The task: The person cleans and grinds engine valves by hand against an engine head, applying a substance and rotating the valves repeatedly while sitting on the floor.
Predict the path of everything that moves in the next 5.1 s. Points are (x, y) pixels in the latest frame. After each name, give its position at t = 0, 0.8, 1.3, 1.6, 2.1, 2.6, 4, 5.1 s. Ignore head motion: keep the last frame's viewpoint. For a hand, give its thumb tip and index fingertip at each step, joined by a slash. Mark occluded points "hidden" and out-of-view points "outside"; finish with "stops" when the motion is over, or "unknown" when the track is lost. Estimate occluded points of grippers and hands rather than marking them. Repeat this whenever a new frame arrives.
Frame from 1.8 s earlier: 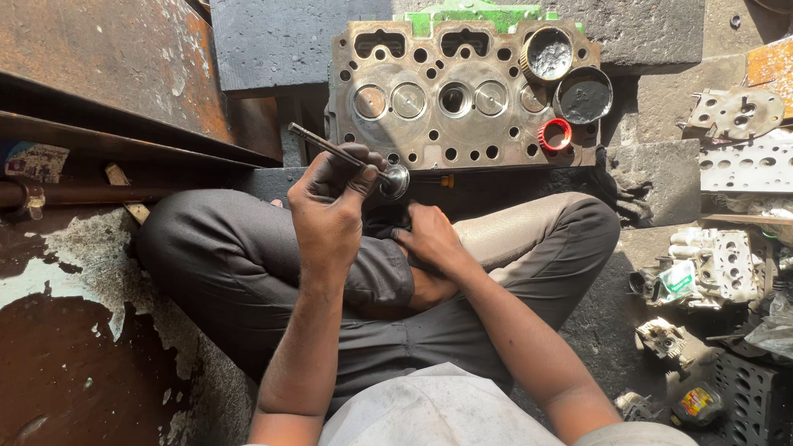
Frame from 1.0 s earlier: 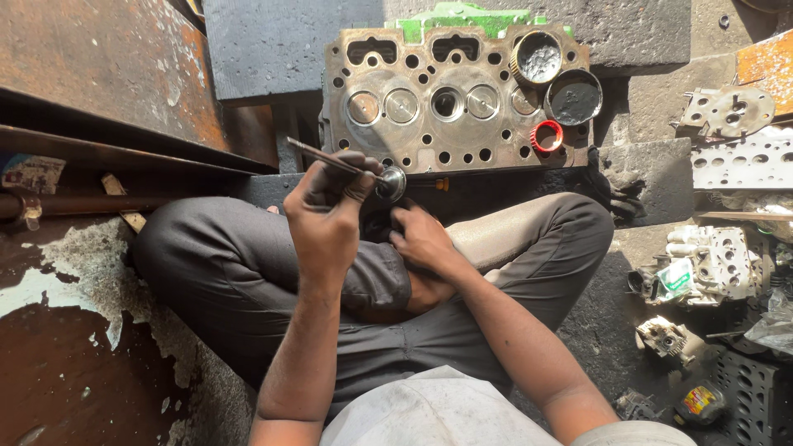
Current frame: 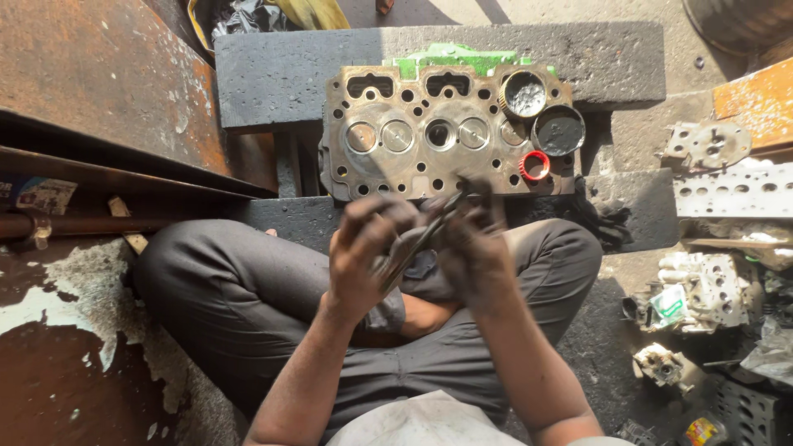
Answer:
metal engine valve: (444, 211) (470, 118) (458, 118) (460, 113) (456, 117) (442, 132) stops
dark cloth rag: (420, 264) (420, 264) (420, 264) (420, 264) (420, 264) (420, 264) (484, 207) (457, 229)
left hand: (418, 228)/(406, 208) (392, 266)/(389, 264) (389, 266)/(384, 266) (390, 259)/(387, 260) (391, 255)/(394, 246) (395, 255)/(395, 244) (448, 271)/(445, 247) (465, 262)/(450, 253)
right hand: (463, 216)/(484, 170) (462, 127)/(482, 111) (461, 132)/(467, 113) (463, 133)/(463, 108) (447, 131)/(458, 114) (437, 146)/(459, 105) (485, 190)/(471, 186) (454, 169)/(438, 142)

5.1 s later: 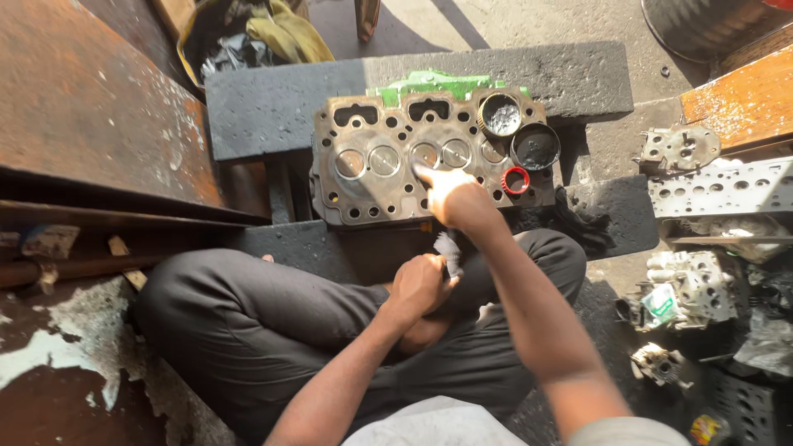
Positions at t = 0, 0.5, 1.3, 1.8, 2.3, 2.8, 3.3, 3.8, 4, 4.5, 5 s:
dark cloth rag: (449, 248) (451, 245) (410, 281) (416, 277) (468, 251) (446, 157) (452, 166) (454, 163) (466, 205) (473, 264) (472, 305)
lapping stick with orange suction cup: (423, 227) (423, 227) (423, 227) (423, 227) (423, 227) (423, 227) (423, 227) (427, 237) (430, 242) (437, 257) (431, 271)
left hand: (457, 281)/(443, 273) (448, 277)/(442, 273) (423, 264)/(414, 258) (425, 258)/(411, 262) (450, 274)/(440, 256) (462, 282)/(449, 284) (437, 267)/(425, 249) (420, 253)/(418, 248) (422, 250)/(416, 257) (444, 264)/(449, 247) (433, 277)/(441, 267)
right hand: (439, 192)/(422, 168) (447, 187)/(427, 160) (431, 288)/(442, 263) (437, 276)/(427, 278) (471, 226)/(454, 226) (449, 187)/(432, 165) (446, 184)/(427, 167) (453, 185)/(437, 174) (478, 215)/(464, 187) (469, 285)/(465, 261) (469, 314)/(459, 300)

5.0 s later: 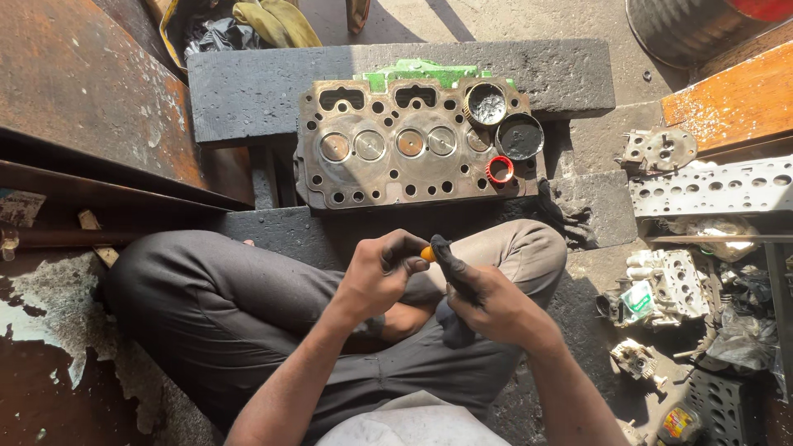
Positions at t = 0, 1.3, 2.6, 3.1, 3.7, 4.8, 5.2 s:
dark cloth rag: (456, 292) (460, 307) (463, 335) (473, 309) (466, 321) (440, 287) (436, 282)
lapping stick with orange suction cup: (415, 255) (440, 271) (448, 282) (444, 298) (447, 276) (439, 259) (440, 260)
left hand: (417, 263)/(426, 252) (426, 278)/(439, 261) (426, 298)/(442, 276) (435, 300)/(440, 295) (426, 287)/(441, 273) (421, 281)/(427, 280) (437, 283)/(415, 269)
right hand: (453, 300)/(443, 287) (473, 278)/(465, 269) (478, 284)/(462, 280) (479, 301)/(470, 284) (478, 270)/(461, 274) (444, 272)/(431, 266) (442, 270)/(433, 262)

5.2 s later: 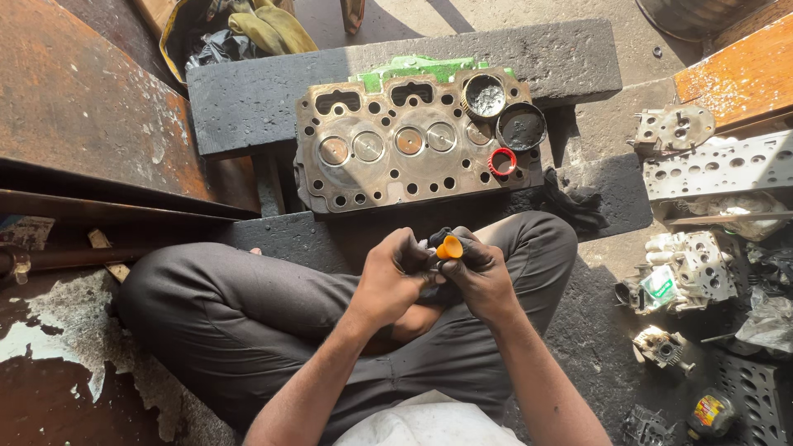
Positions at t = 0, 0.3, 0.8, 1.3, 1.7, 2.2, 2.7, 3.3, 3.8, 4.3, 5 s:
dark cloth rag: (441, 275) (439, 284) (385, 266) (341, 252) stops
lapping stick with orange suction cup: (441, 253) (441, 253) (386, 242) (414, 205) (427, 130) (419, 125) (419, 126) (421, 122) (430, 116) (419, 112) (424, 119)
left hand: (441, 276)/(418, 263) (432, 284)/(433, 273) (380, 236)/(395, 230) (416, 225)/(432, 231) (406, 268)/(403, 262) (419, 263)/(404, 255) (423, 264)/(411, 255) (417, 265)/(411, 255) stops
right hand: (445, 263)/(436, 255) (452, 263)/(437, 257) (377, 272)/(378, 244) (459, 181)/(445, 186) (459, 76)/(451, 111) (432, 79)/(432, 111) (455, 65)/(442, 97) (433, 80)/(419, 89) (436, 95)/(449, 87) (437, 89)/(426, 88) (428, 97)/(427, 86)

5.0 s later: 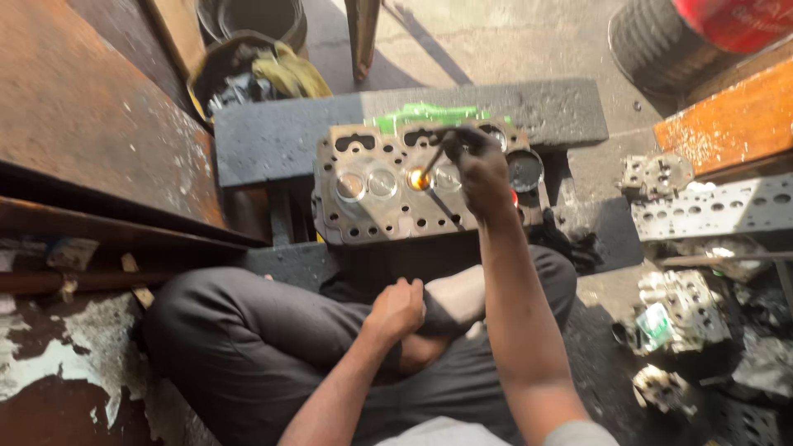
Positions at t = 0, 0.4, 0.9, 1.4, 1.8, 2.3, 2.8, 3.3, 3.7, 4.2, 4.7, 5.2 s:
metal engine valve: (419, 180) (421, 174) (425, 174) hidden hidden hidden (451, 168) (452, 160) (447, 168) (442, 174) (438, 179) hidden
lapping stick with orange suction cup: (435, 160) (431, 162) (438, 156) (455, 149) (449, 144) (444, 144) (447, 151) (449, 146) (445, 154) (441, 158) (443, 168) (429, 144)
left hand: (419, 298)/(413, 288) (421, 304)/(411, 291) (450, 286)/(438, 278) (492, 233)/(503, 200) (496, 211)/(520, 185) (504, 215)/(516, 187) (425, 217)/(422, 176) (411, 221)/(417, 176) (395, 223)/(380, 184) (397, 301)/(391, 294) (415, 289)/(390, 270) (456, 121)/(442, 86)
right hand: (439, 140)/(438, 131) (430, 159)/(435, 134) (439, 160)/(440, 147) (449, 151)/(469, 114) (448, 153)/(464, 114) (446, 154)/(459, 119) (447, 156)/(462, 121) (453, 149)/(463, 129) (456, 161)/(456, 128) (441, 162)/(455, 123) (469, 123)/(444, 143) (456, 115)/(427, 143)

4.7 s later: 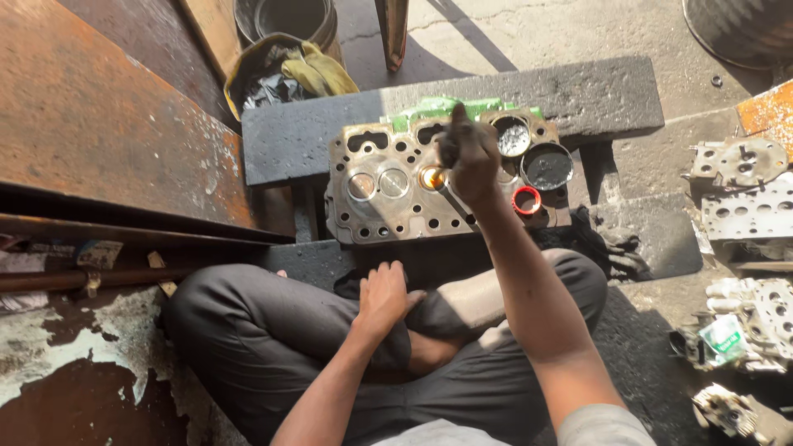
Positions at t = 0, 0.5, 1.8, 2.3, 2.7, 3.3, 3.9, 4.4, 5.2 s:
lapping stick with orange suction cup: (444, 166) (428, 142) (433, 154) (444, 144) (448, 148) (448, 153) (439, 152) (436, 162) (429, 162)
left hand: (423, 287)/(399, 268) (450, 118)/(441, 83) (416, 106)/(429, 80) (447, 144)/(435, 108) (424, 159)/(446, 78) (443, 150)/(445, 99) (385, 216)/(382, 198) (348, 178)/(347, 171) (416, 98)/(432, 67)
right hand: (463, 120)/(440, 142) (445, 114)/(421, 142) (455, 127)/(442, 106) (492, 83)/(484, 72) (493, 95)/(487, 79) (448, 118)/(500, 91) (455, 99)/(429, 100) (473, 120)/(459, 145) (462, 124)/(442, 112)

